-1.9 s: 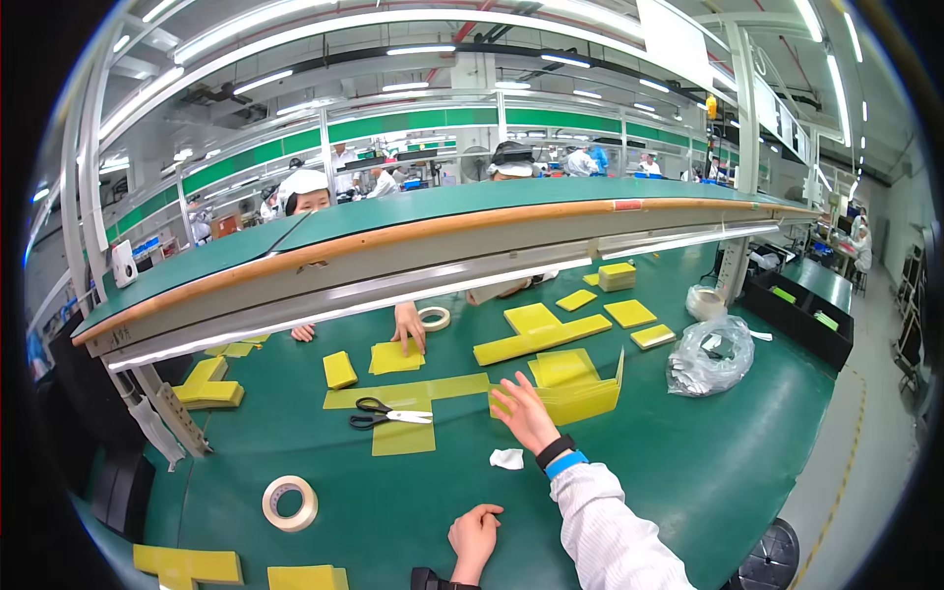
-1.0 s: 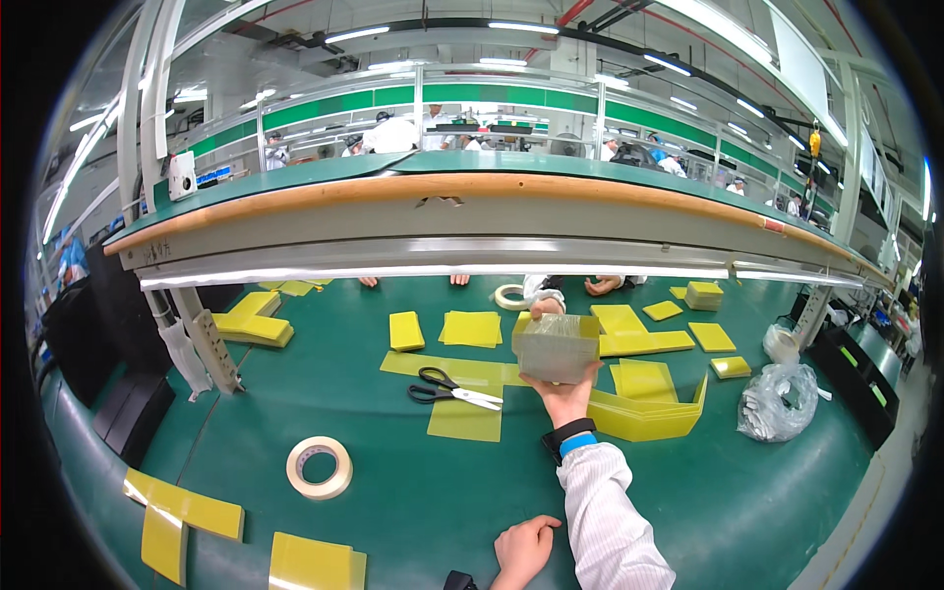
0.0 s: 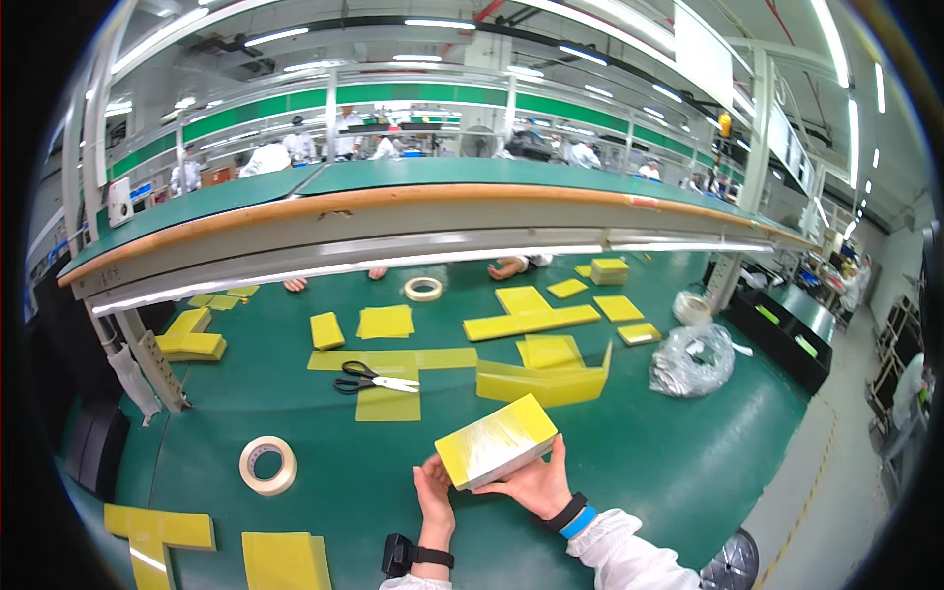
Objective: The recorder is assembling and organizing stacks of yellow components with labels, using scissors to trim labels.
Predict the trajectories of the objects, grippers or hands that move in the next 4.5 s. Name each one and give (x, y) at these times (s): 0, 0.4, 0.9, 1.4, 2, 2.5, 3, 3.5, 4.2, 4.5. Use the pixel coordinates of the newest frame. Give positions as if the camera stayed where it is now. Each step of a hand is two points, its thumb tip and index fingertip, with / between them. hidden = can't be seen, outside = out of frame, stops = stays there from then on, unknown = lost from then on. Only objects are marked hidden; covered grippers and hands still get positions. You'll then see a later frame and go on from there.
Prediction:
wrapped stack of yellow sheets with white label: (497, 442) (539, 510) (521, 510) (506, 509) (523, 505) stops
left hand: (413, 467)/(443, 454) (503, 536)/(516, 494) (485, 551)/(502, 507) (473, 533)/(472, 493) (506, 507)/(510, 485) (497, 501)/(501, 487) (484, 497)/(493, 488) (472, 492)/(479, 486) (489, 493)/(495, 487) (488, 496)/(496, 489)
right hand: (565, 433)/(503, 431) (585, 502)/(558, 479) (526, 540)/(543, 482) (517, 533)/(533, 480) (542, 505)/(533, 485) (513, 483)/(519, 476) (578, 467)/(581, 471) (818, 551)/outside (794, 580)/outside (791, 566)/(759, 568)

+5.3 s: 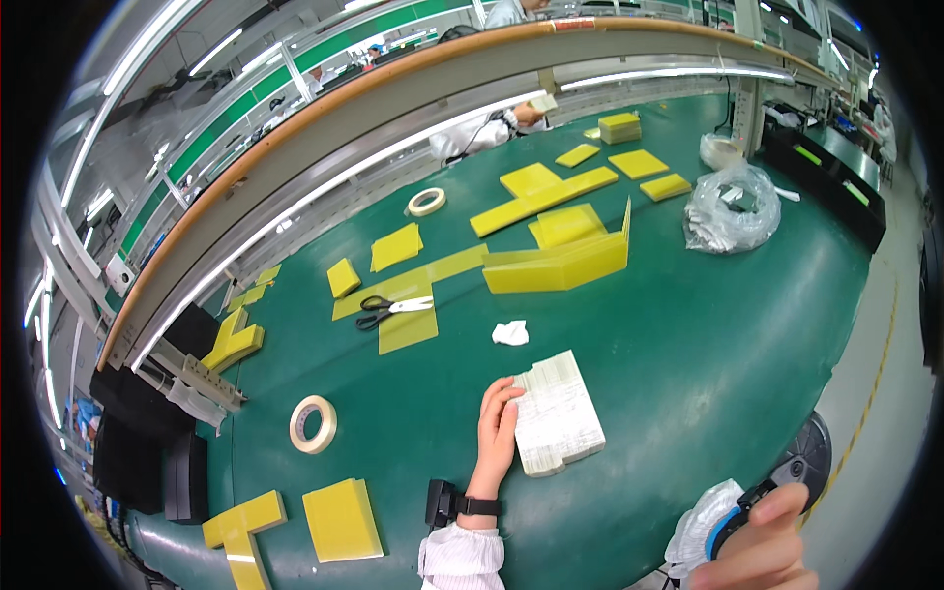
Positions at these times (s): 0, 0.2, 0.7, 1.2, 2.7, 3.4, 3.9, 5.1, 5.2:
wrapped stack of yellow sheets with white label: hidden hidden hidden hidden (498, 246) (540, 569) outside outside (507, 587)
left hand: (513, 405)/(522, 394) (512, 410)/(521, 398) (511, 409)/(507, 384) (501, 398)/(505, 381) (511, 397)/(517, 386) outside/(473, 489) outside outside/(478, 579) outside/(486, 568)
right hand: outside outside (724, 511)/(724, 527) (647, 274)/(629, 270) (523, 230)/(508, 229) outside/(586, 494) outside (562, 373)/(582, 337) (550, 395)/(560, 360)

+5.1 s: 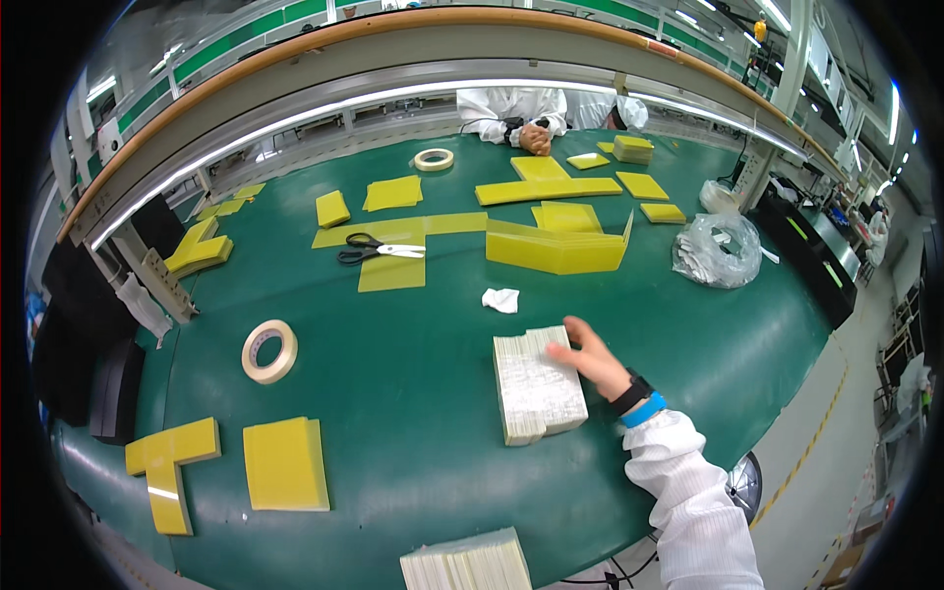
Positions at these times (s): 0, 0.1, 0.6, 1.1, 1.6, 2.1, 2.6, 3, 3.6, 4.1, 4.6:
wrapped stack of yellow sheets with white label: (538, 385) (537, 386) (530, 415) (553, 468) (564, 487) (596, 411) (629, 413) (623, 437) (611, 420) (618, 429) (609, 430)
wrapped stack of yellow sheets with white label: (466, 566) (464, 558) (494, 538) (472, 545) (481, 542) (494, 538) (487, 535) (472, 546) (429, 572) (450, 513) (443, 492)
left hand: (470, 578)/(432, 547) (480, 565)/(442, 536) (507, 531)/(471, 506) (582, 509)/(549, 481) (561, 520)/(531, 494) (525, 530)/(494, 506) (502, 535)/(472, 513) (475, 557)/(444, 538) outside/(417, 576) (452, 532)/(424, 492) (426, 500)/(418, 468)
right hand: (545, 346)/(564, 319) (530, 365)/(540, 335) (541, 419)/(554, 368) (562, 508)/(603, 465) (591, 521)/(575, 446) (645, 387)/(601, 375) (670, 389)/(625, 369) (666, 407)/(619, 383) (612, 437)/(628, 365) (612, 428)/(630, 359) (619, 431)/(628, 365)

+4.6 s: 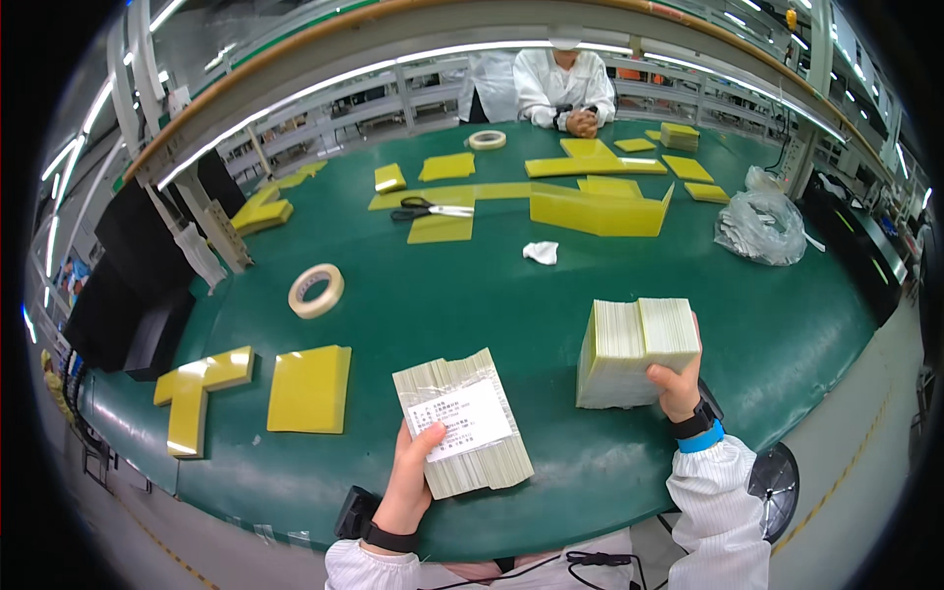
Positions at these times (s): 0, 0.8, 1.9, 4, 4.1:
wrapped stack of yellow sheets with white label: (462, 425) (465, 425) (437, 506) (418, 487) (418, 489)
left hand: (441, 425)/(442, 401) (405, 420)/(441, 403) (362, 489)/(407, 453) (354, 499)/(390, 464) (352, 500)/(383, 461)

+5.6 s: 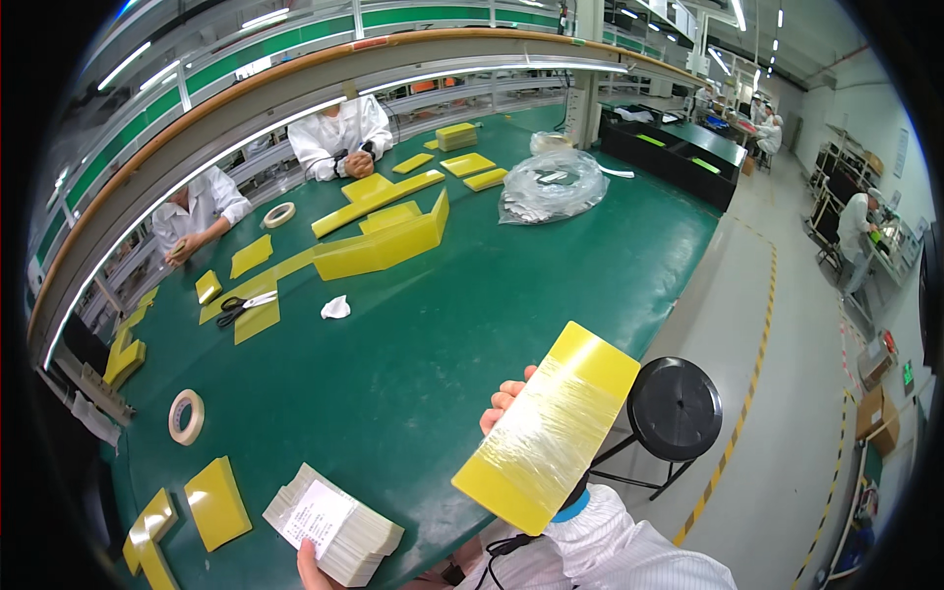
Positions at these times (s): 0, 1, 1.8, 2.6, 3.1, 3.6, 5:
wrapped stack of yellow sheets with white label: (547, 428) (494, 324) (487, 350) (465, 411) (492, 457) (521, 458) (515, 438)
wrapped stack of yellow sheets with white label: (332, 525) (348, 518) (343, 530) (337, 531) (319, 509) hidden (338, 514)
left hand: (308, 542)/(313, 526) (310, 549)/(329, 527) (350, 565)/(325, 531) (346, 580)/(327, 554) (328, 588)/(309, 569) (317, 586)/(295, 570) (330, 561)/(325, 539)
right hand: (557, 389)/(535, 378) (481, 316)/(481, 264) (524, 383)/(511, 319) (487, 470)/(487, 435) (551, 492)/(542, 494) (581, 477)/(578, 470) (548, 453)/(565, 421)

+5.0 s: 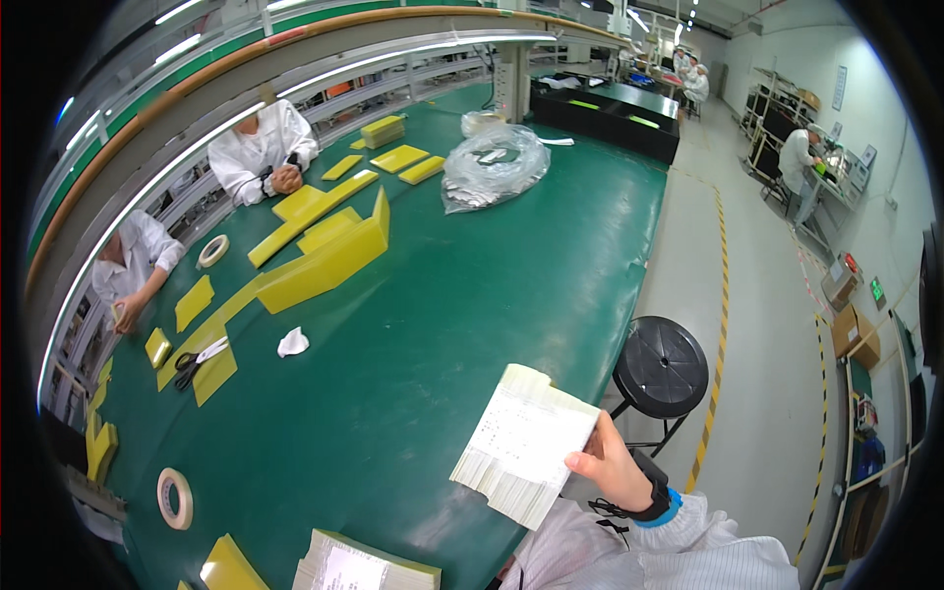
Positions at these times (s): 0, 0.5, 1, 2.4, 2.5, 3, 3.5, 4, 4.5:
wrapped stack of yellow sheets with white label: (524, 445) (438, 435) (437, 427) (430, 447) (430, 449) (431, 448) (430, 448) (445, 439) (445, 431)
wrapped stack of yellow sheets with white label: (363, 568) (373, 586) (379, 585) hidden hidden hidden hidden hidden (384, 583)
right hand: (564, 453)/(569, 414) (452, 397)/(418, 373) (447, 384)/(416, 379) (448, 413)/(412, 391) (448, 412)/(411, 391) (447, 409)/(410, 388) (451, 412)/(411, 388) (467, 396)/(422, 378) (463, 391)/(420, 382)

